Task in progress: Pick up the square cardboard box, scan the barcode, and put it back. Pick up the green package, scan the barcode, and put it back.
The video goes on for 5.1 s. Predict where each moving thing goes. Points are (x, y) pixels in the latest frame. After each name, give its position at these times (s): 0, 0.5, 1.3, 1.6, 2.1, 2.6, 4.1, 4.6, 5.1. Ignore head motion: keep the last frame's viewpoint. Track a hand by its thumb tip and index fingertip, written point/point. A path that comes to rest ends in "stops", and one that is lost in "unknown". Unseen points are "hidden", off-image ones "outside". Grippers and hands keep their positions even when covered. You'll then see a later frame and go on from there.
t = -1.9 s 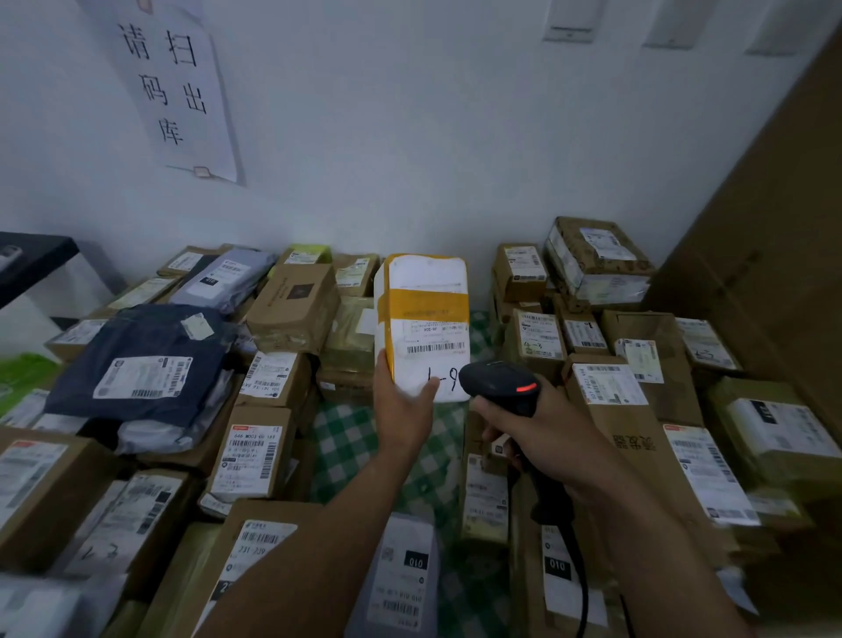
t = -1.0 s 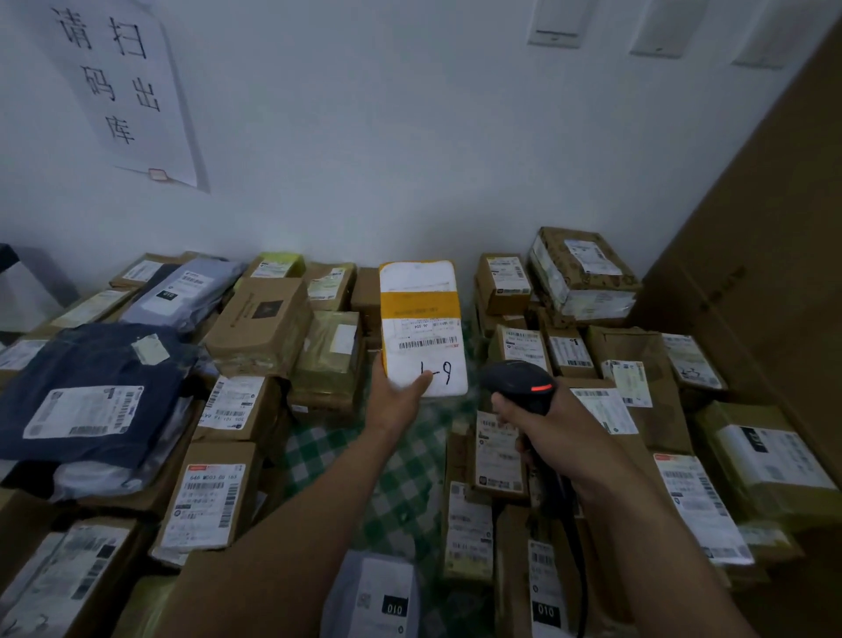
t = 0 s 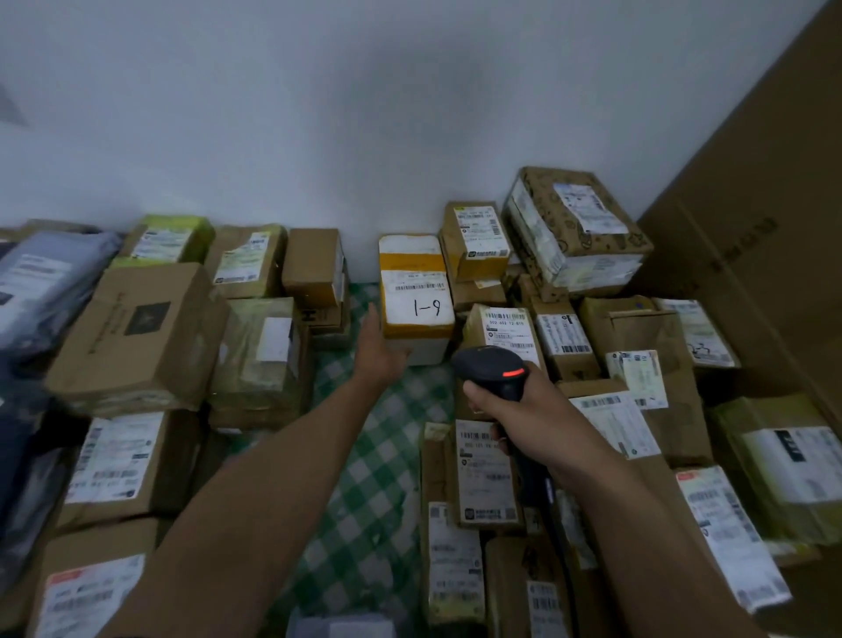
black barcode scanner: (493, 371) (459, 520) outside outside outside (470, 603) (441, 591) (488, 397) (484, 355)
gray plastic mailer marked 010: (342, 627) (342, 627) outside outside (357, 565) (356, 542) (315, 423) (374, 344) (416, 296)
left hand: (420, 342)/(388, 310) (373, 602)/(348, 553) outside outside outside outside/(255, 610) (282, 471)/(240, 427) (340, 337)/(333, 315) (415, 289)/(390, 272)
right hand: (465, 381)/(477, 363) (427, 548)/(432, 516) outside/(435, 634) outside outside/(454, 594) outside/(450, 565) (397, 632)/(402, 589) (450, 417)/(457, 396) (457, 368)/(459, 357)

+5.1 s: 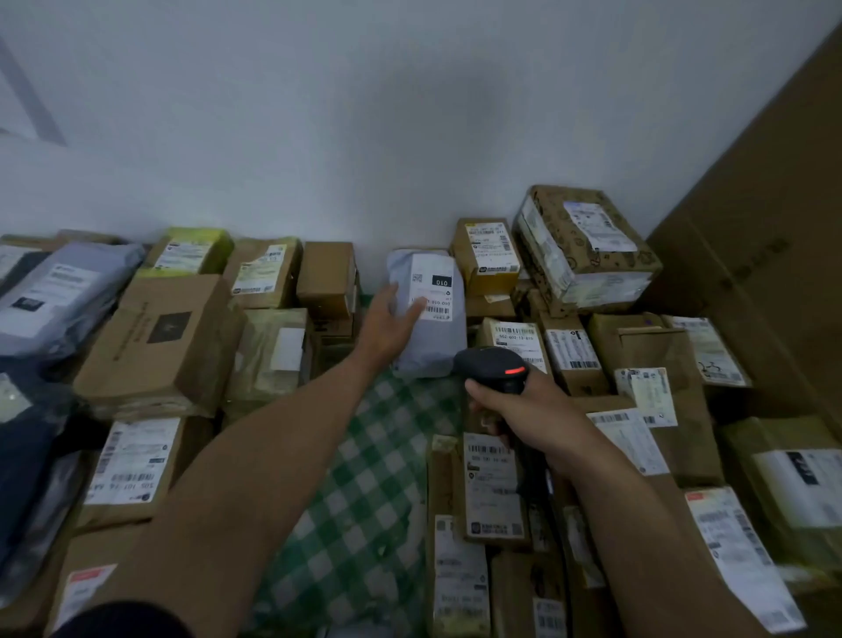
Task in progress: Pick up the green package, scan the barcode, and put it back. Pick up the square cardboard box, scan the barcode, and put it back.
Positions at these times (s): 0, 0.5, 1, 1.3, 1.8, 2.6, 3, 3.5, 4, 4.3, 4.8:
black barcode scanner: (493, 370) (504, 365) (499, 411) (468, 545) outside outside (507, 551) (499, 523) (427, 602) (420, 610) (415, 606)
gray plastic mailer marked 010: (428, 310) (432, 281) stops
gray plastic mailer marked 231: outside outside outside outside outside outside (395, 606) (364, 511) (296, 428) (293, 419) (298, 414)
left hand: (427, 304)/(404, 287) (420, 317)/(419, 301) (418, 430)/(402, 395) outside/(354, 593) outside (295, 619)/(311, 612) (334, 586)/(296, 538) (322, 517)/(264, 447) (265, 436)/(215, 384) (263, 431)/(206, 379) (267, 425)/(216, 375)
right hand: (467, 381)/(469, 371) (478, 374)/(482, 364) (470, 421)/(474, 403) (436, 571)/(439, 548) outside outside/(456, 613) (445, 611)/(460, 536) (447, 550)/(470, 493) outside/(393, 598) outside/(387, 609) outside/(381, 591)

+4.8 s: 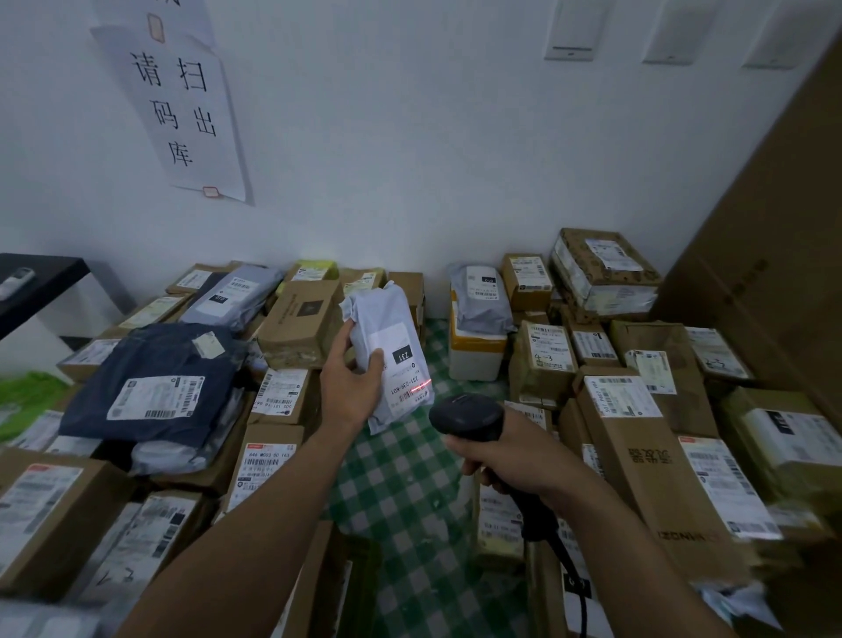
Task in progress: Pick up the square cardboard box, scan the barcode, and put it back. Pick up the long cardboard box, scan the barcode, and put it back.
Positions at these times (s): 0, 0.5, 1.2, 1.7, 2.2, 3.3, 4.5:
black barcode scanner: (468, 418) (512, 359) (534, 329) (541, 330) (454, 411) (357, 555) (451, 461)
gray plastic mailer marked 231: (392, 355) (423, 334) (487, 288) (487, 284) stops
square cardboard box marked 231: (307, 585) (307, 585) (307, 585) (307, 585) (307, 585) (312, 616) (391, 489)
left hand: (378, 349)/(351, 319) (408, 317)/(388, 293) (500, 313)/(479, 284) (487, 308)/(473, 283) (371, 476)/(355, 444) outside/(249, 599) (373, 537)/(311, 453)
right hand: (444, 437)/(449, 410) (486, 368)/(487, 355) (512, 331)/(518, 326) (518, 332)/(524, 327) (428, 420)/(438, 400) (320, 581)/(343, 538) (422, 492)/(437, 449)

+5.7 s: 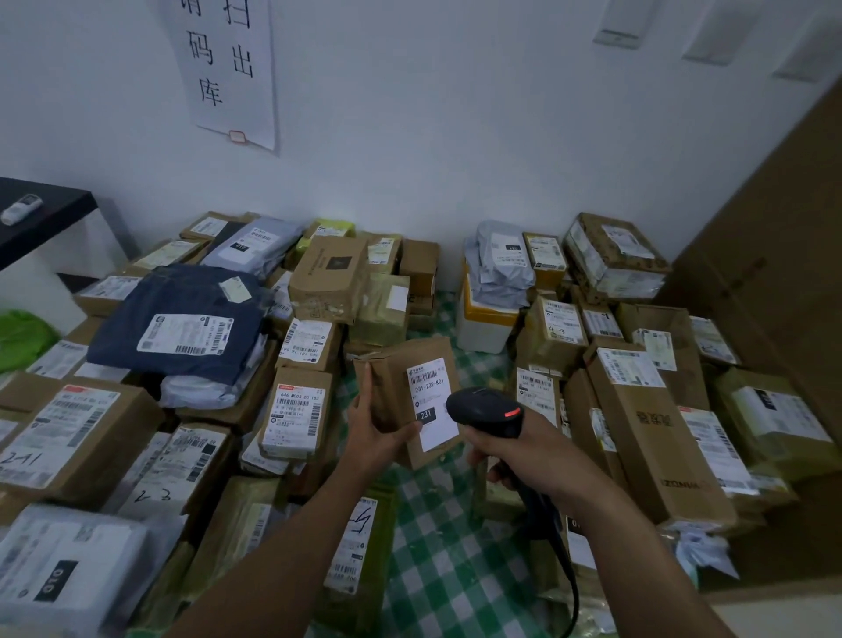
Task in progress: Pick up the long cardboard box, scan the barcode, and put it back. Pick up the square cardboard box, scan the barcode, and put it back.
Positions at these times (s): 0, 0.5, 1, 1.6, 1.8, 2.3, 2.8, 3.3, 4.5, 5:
black barcode scanner: (487, 412) (546, 356) (543, 363) (533, 382) (534, 384) (538, 382) (517, 386) (448, 462) (476, 439) (469, 463)
square cardboard box marked 231: (417, 400) (474, 318) (491, 327) (500, 335) (498, 337) (497, 344) (490, 360) stops
green package marked 5-2: (355, 555) (355, 555) (355, 555) (355, 555) (355, 555) (355, 555) (355, 555) (359, 537) (406, 429) (396, 395)
left hand: (426, 423)/(367, 362) (479, 346)/(432, 294) (484, 358)/(456, 309) (487, 352)/(476, 318) (485, 345)/(479, 339) (498, 372)/(478, 351) (448, 403)/(432, 386) (374, 556)/(330, 491) (401, 471)/(353, 403) (397, 431)/(347, 368)
right hand: (466, 426)/(464, 409) (523, 361)/(526, 355) (524, 363)/(527, 362) (517, 384)/(518, 382) (518, 386)/(519, 385) (521, 382)/(523, 378) (498, 389)/(498, 384) (426, 475)/(429, 461) (450, 457)/(460, 422) (447, 480)/(447, 460)

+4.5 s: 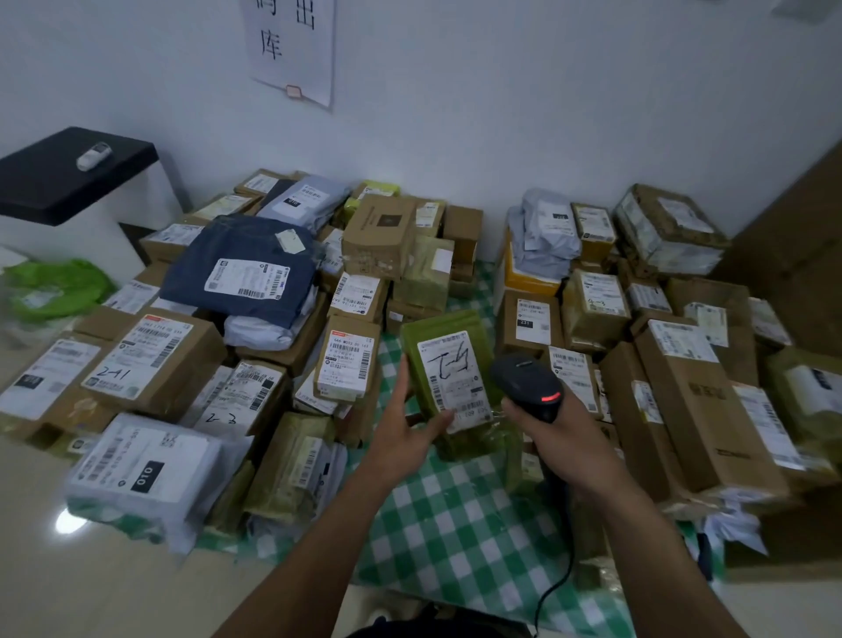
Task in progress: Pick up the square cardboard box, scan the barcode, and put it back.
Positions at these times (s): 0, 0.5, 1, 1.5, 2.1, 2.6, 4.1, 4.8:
black barcode scanner: (529, 385) (522, 406) (524, 404) (573, 372) (596, 335) (590, 341) (473, 275) (500, 253)
green package marked 5-2: (453, 379) (447, 345) (445, 345) (497, 327) (547, 283) (562, 283) (536, 270) (536, 270)
cardboard box with black logo: (380, 234) (380, 234) (380, 234) (380, 234) (380, 234) (380, 234) (398, 233) (434, 243)
left hand: (451, 414)/(408, 348) (447, 378)/(405, 313) (447, 379)/(405, 313) (491, 348)/(455, 303) (529, 291)/(521, 273) (554, 310)/(531, 279) (405, 246)/(382, 240) (407, 258)/(391, 235)
right hand: (503, 400)/(514, 370) (500, 419)/(500, 403) (501, 419)/(502, 400) (552, 381)/(551, 368) (574, 338)/(576, 335) (569, 339)/(571, 336) (452, 276)/(461, 265) (476, 254)/(491, 243)

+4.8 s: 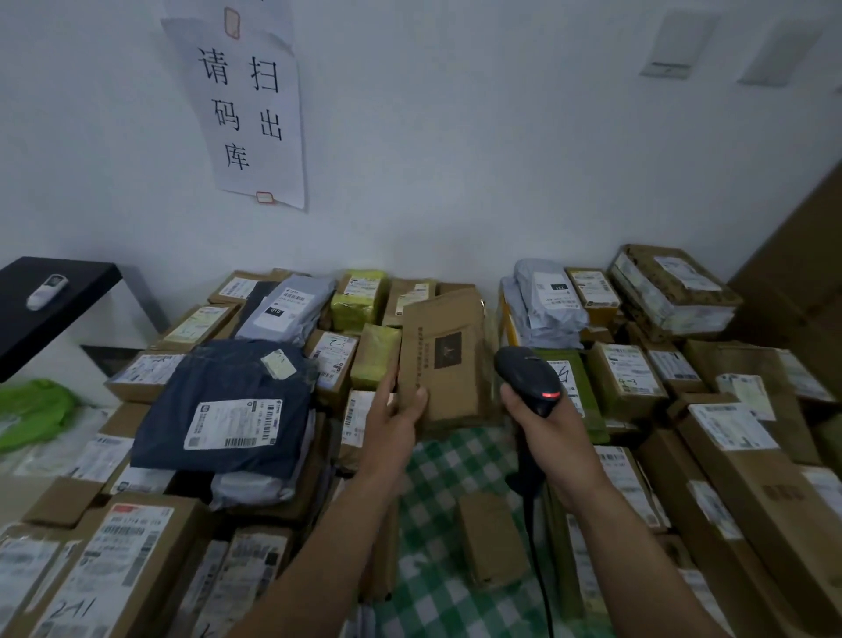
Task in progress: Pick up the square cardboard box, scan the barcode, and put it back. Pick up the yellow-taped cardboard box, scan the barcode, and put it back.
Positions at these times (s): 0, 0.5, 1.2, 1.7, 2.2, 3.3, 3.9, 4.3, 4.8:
black barcode scanner: (530, 379) (562, 399) (555, 406) (545, 434) (541, 438) (721, 510) (603, 525) (585, 524) (589, 535)
cardboard box with black logo: (446, 359) (480, 387) (481, 386) (452, 362) (450, 367) (648, 457) stops
small long cardboard box: (491, 539) (491, 539) (491, 539) (491, 539) (491, 539) (491, 539) (509, 529) (497, 521) (512, 549)
left hand: (422, 389)/(397, 360) (476, 424)/(459, 400) (479, 432)/(442, 381) (462, 410)/(415, 360) (464, 411)/(412, 357) (657, 486)/(638, 453) (526, 542)/(502, 511) (493, 513)/(438, 513) (508, 559)/(483, 502)
right hand: (505, 385)/(516, 365) (528, 419)/(540, 393) (521, 435)/(545, 396) (519, 451)/(521, 425) (516, 454)/(518, 432) (682, 510)/(691, 501) (578, 537)/(587, 515) (558, 533)/(569, 514) (559, 542)/(574, 527)

